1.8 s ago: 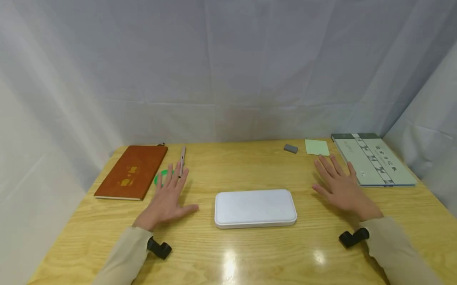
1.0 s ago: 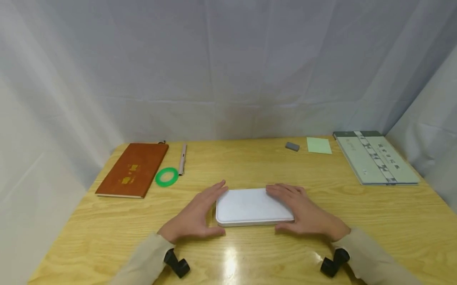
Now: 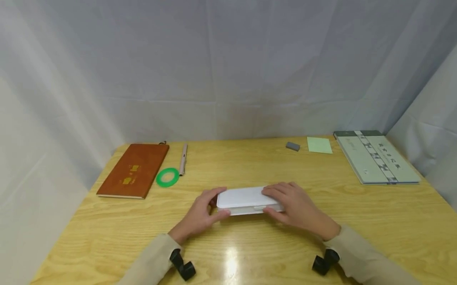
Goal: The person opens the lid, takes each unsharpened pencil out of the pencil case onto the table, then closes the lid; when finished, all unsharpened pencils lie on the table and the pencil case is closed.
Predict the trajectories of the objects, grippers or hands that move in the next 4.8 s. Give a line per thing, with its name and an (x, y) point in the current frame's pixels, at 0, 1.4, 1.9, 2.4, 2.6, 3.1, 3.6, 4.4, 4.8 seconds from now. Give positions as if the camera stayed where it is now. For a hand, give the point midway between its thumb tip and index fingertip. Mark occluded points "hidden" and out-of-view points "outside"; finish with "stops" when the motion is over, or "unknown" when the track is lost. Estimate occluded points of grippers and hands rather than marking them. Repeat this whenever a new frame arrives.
dark blue pencil: hidden hidden (257, 195) (257, 195) (257, 195) (257, 195) (257, 196) (271, 189) (327, 188)
right hand: (255, 198) (256, 201) (255, 175) (257, 164) (255, 163) (257, 179) (260, 198) (282, 188) (325, 188)

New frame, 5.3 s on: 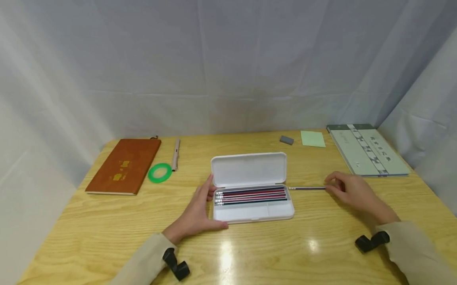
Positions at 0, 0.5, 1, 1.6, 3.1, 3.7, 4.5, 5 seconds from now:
dark blue pencil: (250, 191) (250, 191) (250, 193) (250, 193) (323, 189) stops
right hand: (314, 185) (263, 188) (248, 193) (247, 191) (315, 186) (296, 180) (244, 197) (255, 189)

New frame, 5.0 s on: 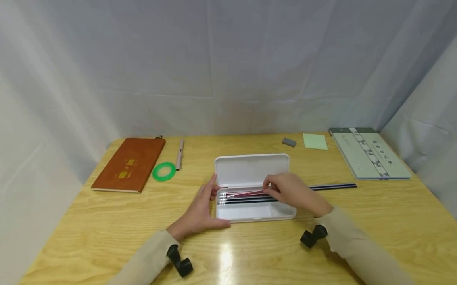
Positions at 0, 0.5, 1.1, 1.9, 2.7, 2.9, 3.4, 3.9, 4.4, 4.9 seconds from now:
red pencil: (255, 192) (324, 196) (324, 192) stops
red pencil: (253, 196) (253, 196) (253, 196) (253, 196) (253, 194) (253, 194) (253, 196) (288, 193) (328, 202) (324, 193)
right hand: (257, 190) (315, 195) (320, 191) (273, 188) (251, 195) (250, 195) (250, 195) (286, 193) (323, 200) (317, 188)

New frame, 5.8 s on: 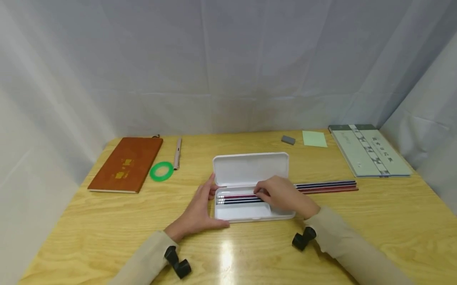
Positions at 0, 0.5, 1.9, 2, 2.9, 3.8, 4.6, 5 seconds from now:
red pencil: (252, 196) (252, 195) (328, 199) (327, 196) (325, 193) stops
dark blue pencil: (252, 199) (252, 199) (252, 199) (252, 199) (252, 196) (332, 197) (326, 195) (326, 195)
right hand: (249, 194) (250, 192) (323, 197) (322, 194) (253, 193) (331, 198) (309, 184) (263, 195)

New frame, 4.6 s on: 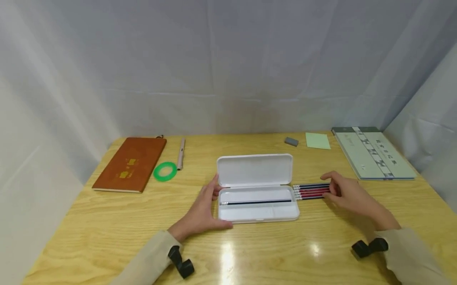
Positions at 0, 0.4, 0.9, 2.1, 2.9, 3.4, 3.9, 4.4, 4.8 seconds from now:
dark blue pencil: (256, 202) (256, 202) (258, 195) (321, 196) (332, 203) stops
right hand: (312, 186) (266, 196) (261, 193) (322, 199) (337, 201) (316, 196) (264, 196) (260, 197) (266, 193)

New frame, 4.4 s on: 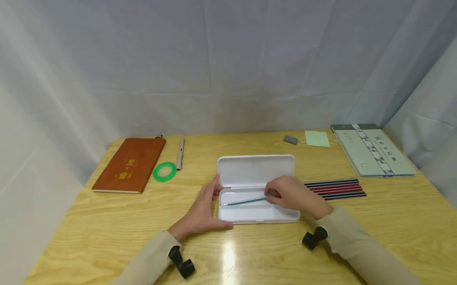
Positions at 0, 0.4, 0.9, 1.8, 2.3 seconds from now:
teal pencil: (256, 199) (261, 195) (318, 201) (331, 202) (332, 201)
right hand: (260, 196) (266, 192) (321, 201) (314, 188) (285, 169)

